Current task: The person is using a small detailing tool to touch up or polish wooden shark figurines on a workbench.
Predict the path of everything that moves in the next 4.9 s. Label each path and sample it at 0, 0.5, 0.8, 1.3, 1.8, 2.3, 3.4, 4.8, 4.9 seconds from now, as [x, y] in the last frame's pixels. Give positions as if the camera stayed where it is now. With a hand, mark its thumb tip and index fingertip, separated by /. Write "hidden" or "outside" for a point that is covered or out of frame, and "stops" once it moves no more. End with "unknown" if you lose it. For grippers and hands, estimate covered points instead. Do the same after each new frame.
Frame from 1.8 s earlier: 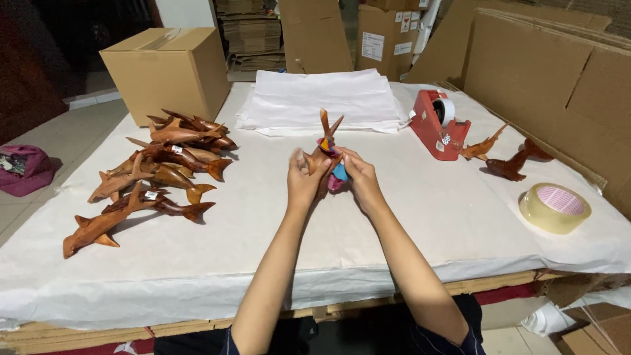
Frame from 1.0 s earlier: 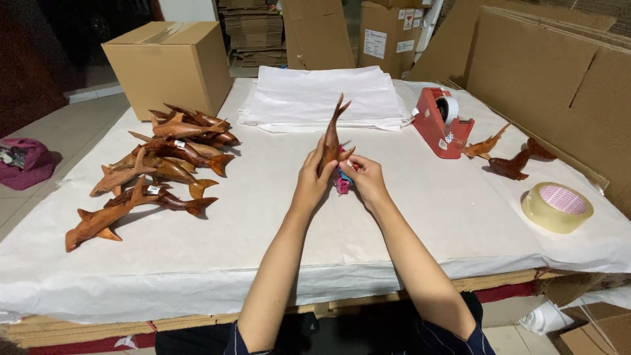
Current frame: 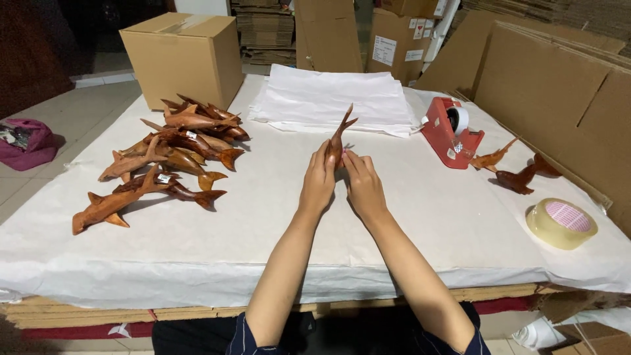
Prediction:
carved wooden shark figurine: [334, 151] [312, 144] [334, 151] [334, 156] [345, 171] [343, 162] [352, 165] stops
pink, blue and orange polishing cloth: [348, 155] [324, 153] [343, 165] [367, 175] [366, 158] [341, 167] [375, 164] [400, 161] [399, 160]
left hand: [331, 155]/[328, 140] [314, 142]/[307, 132] [333, 154]/[329, 141] [328, 152]/[326, 146] [336, 154]/[344, 159] [334, 155]/[339, 181] [347, 158]/[346, 158] [354, 169]/[338, 171] [355, 169]/[336, 172]
right hand: [351, 171]/[344, 155] [332, 176]/[322, 161] [340, 170]/[340, 156] [373, 156]/[366, 153] [359, 164]/[356, 149] [338, 167]/[337, 157] [366, 160]/[372, 149] [405, 157]/[410, 147] [408, 156]/[413, 145]

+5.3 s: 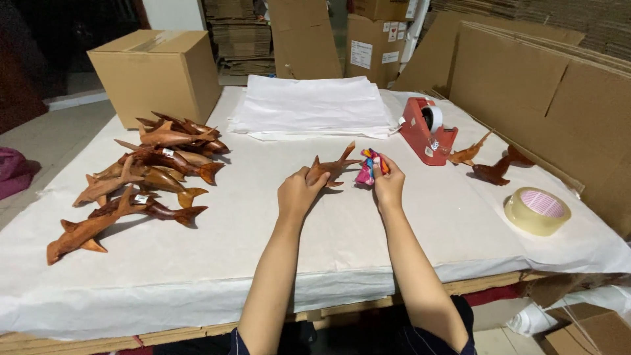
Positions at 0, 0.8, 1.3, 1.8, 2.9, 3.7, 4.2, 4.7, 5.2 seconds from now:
carved wooden shark figurine: [325, 172] [331, 172] [317, 166] [334, 175] [331, 176] [335, 180] [327, 176] [317, 158] [324, 169]
pink, blue and orange polishing cloth: [370, 168] [361, 170] [390, 168] [378, 167] [372, 173] [362, 172] [363, 173] [369, 158] [363, 171]
left hand: [328, 176]/[313, 179] [338, 179]/[322, 177] [324, 170]/[307, 171] [333, 189]/[327, 168] [325, 190]/[331, 162] [330, 194]/[331, 169] [329, 186]/[322, 168] [322, 172]/[309, 143] [332, 186]/[318, 163]
right hand: [374, 163]/[381, 152] [360, 158]/[363, 154] [398, 159]/[401, 157] [382, 159]/[387, 150] [367, 163]/[375, 158] [359, 175]/[358, 164] [358, 167]/[362, 160] [384, 154]/[375, 152] [369, 163]/[370, 157]

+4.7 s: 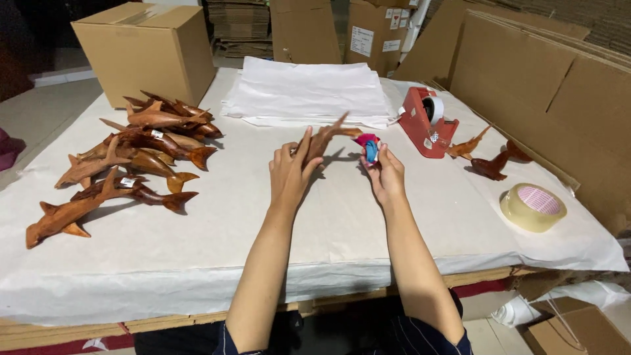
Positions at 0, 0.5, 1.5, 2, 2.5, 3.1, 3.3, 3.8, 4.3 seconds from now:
carved wooden shark figurine: [317, 146] [323, 158] [316, 161] [321, 162] [321, 163] [322, 160] [314, 150] [329, 158] [336, 160]
pink, blue and orange polishing cloth: [369, 148] [362, 161] [361, 156] [358, 162] [359, 163] [363, 160] [370, 158] [356, 160] [359, 162]
left hand: [322, 160]/[309, 130] [330, 175]/[318, 150] [322, 170]/[315, 155] [326, 172]/[320, 156] [327, 173]/[322, 157] [329, 167]/[320, 153] [324, 158]/[312, 144] [338, 167]/[326, 148] [339, 173]/[332, 153]
right hand: [384, 145]/[375, 142] [368, 153]/[369, 147] [349, 156]/[352, 151] [344, 163]/[353, 153] [343, 163]/[349, 152] [355, 151]/[362, 144] [371, 147]/[369, 143] [352, 153]/[356, 151] [357, 154]/[362, 146]

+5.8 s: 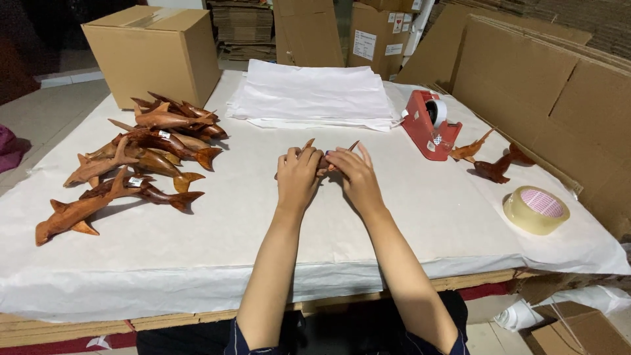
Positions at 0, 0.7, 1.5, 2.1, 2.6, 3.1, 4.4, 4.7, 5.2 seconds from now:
carved wooden shark figurine: [317, 163] [321, 160] [326, 146] [328, 141] [338, 148] [339, 153] [359, 157] [351, 148] [346, 149]
pink, blue and orange polishing cloth: [328, 158] [375, 157] [341, 178] [359, 149] [328, 157] [359, 148] [351, 179] [350, 173] [364, 159]
left hand: [323, 172]/[321, 155] [320, 168]/[323, 155] [325, 156]/[318, 149] [322, 165]/[319, 148] [322, 170]/[326, 155] [328, 169]/[330, 155] [344, 169]/[347, 154] [338, 165]/[337, 152] [332, 166]/[330, 153]
right hand: [336, 169]/[325, 159] [380, 151]/[379, 142] [335, 171]/[333, 166] [361, 161]/[359, 143] [328, 176]/[323, 168] [359, 156]/[355, 147] [349, 172]/[350, 166] [356, 166]/[355, 162] [359, 153]/[359, 154]

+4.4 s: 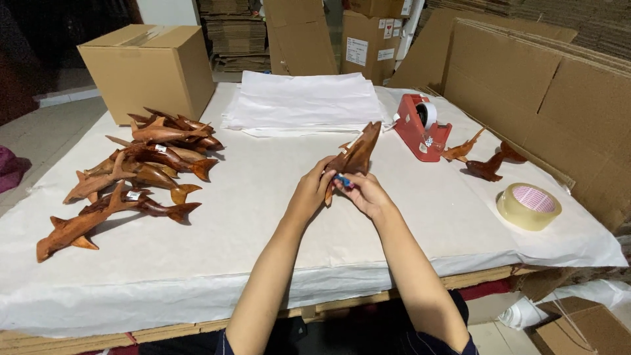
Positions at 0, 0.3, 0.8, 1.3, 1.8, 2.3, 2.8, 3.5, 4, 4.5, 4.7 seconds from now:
carved wooden shark figurine: [350, 160] [342, 152] [338, 153] [323, 145] [316, 138] [337, 162] [333, 153] [341, 162] [336, 162] [349, 182] [348, 177]
pink, blue and orange polishing cloth: [344, 181] [343, 176] [356, 162] [356, 164] [337, 176] [362, 158] [343, 165] [367, 158] [366, 160] [391, 154] [389, 154]
left hand: [336, 173]/[338, 157] [330, 169]/[329, 156] [325, 170]/[323, 157] [314, 162]/[310, 153] [307, 159]/[307, 152] [337, 182]/[332, 169] [335, 177]/[339, 175] [337, 185]/[342, 181] [337, 182]/[325, 165] [339, 195]/[334, 173] [335, 189]/[331, 168]
right hand: [342, 175]/[343, 170] [349, 169]/[348, 165] [351, 156]/[351, 157] [361, 151]/[351, 157] [333, 174]/[331, 163] [362, 157]/[362, 142] [346, 165]/[341, 152] [364, 158]/[364, 143] [360, 160]/[359, 146] [387, 154]/[390, 142] [388, 153]/[390, 140]

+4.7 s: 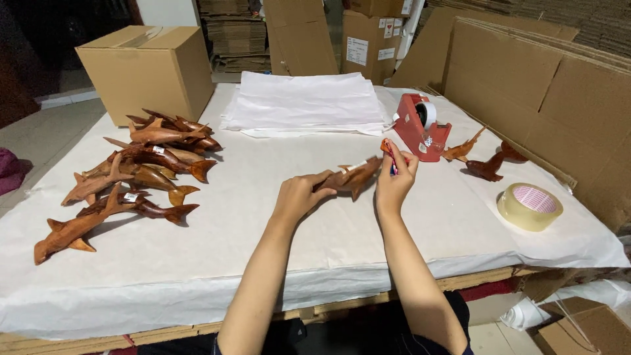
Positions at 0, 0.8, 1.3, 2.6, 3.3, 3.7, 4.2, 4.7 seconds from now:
carved wooden shark figurine: [348, 180] [339, 169] [341, 159] [336, 160] [350, 171] [333, 166] [349, 168] [326, 145]
pink, blue and orange polishing cloth: [389, 157] [372, 166] [324, 181] [352, 172] [387, 156] [361, 170] [400, 158] [349, 170]
left hand: [335, 192]/[331, 171] [329, 185]/[322, 164] [321, 182]/[324, 169] [328, 180]/[327, 166] [336, 182]/[335, 163] [325, 176]/[325, 160] [332, 179]/[333, 162] [309, 162]/[309, 146]
right hand: [388, 156]/[391, 142] [362, 159]/[362, 149] [322, 179]/[317, 171] [347, 165]/[344, 157] [389, 154]/[387, 151] [354, 165]/[352, 154] [393, 155]/[397, 145] [341, 168]/[341, 160]

